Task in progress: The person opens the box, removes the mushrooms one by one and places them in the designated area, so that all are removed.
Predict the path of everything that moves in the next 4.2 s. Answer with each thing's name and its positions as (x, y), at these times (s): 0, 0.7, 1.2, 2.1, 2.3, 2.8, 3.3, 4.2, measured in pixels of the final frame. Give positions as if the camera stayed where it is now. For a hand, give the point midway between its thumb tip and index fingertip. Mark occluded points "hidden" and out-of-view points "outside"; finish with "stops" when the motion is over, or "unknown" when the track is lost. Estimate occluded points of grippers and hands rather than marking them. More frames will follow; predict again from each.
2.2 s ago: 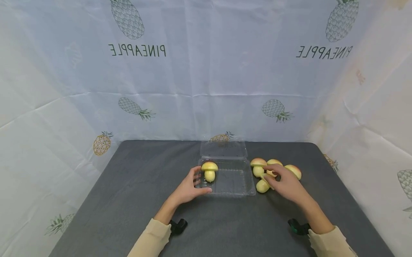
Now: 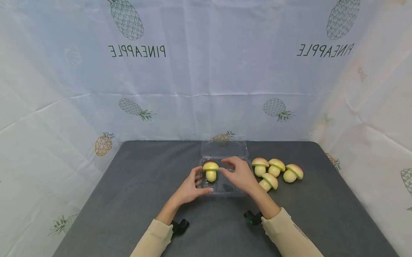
yellow toy mushroom with a reddish cap: (211, 171) (211, 171) (210, 171) (211, 172) (211, 172) (213, 173) (215, 171) (224, 170)
right hand: (219, 167) (214, 166) (211, 166) (209, 167) (209, 167) (211, 168) (213, 166) (223, 164)

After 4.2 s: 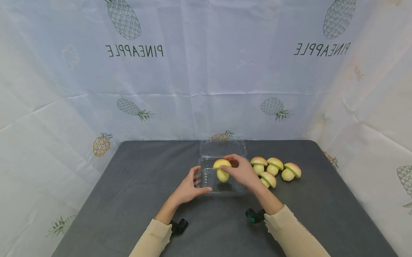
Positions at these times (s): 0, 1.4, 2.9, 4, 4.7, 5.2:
yellow toy mushroom with a reddish cap: (223, 169) (243, 171) (273, 177) (286, 180) (286, 184) (286, 186)
right hand: (221, 163) (244, 167) (277, 173) (291, 175) (291, 180) (289, 181)

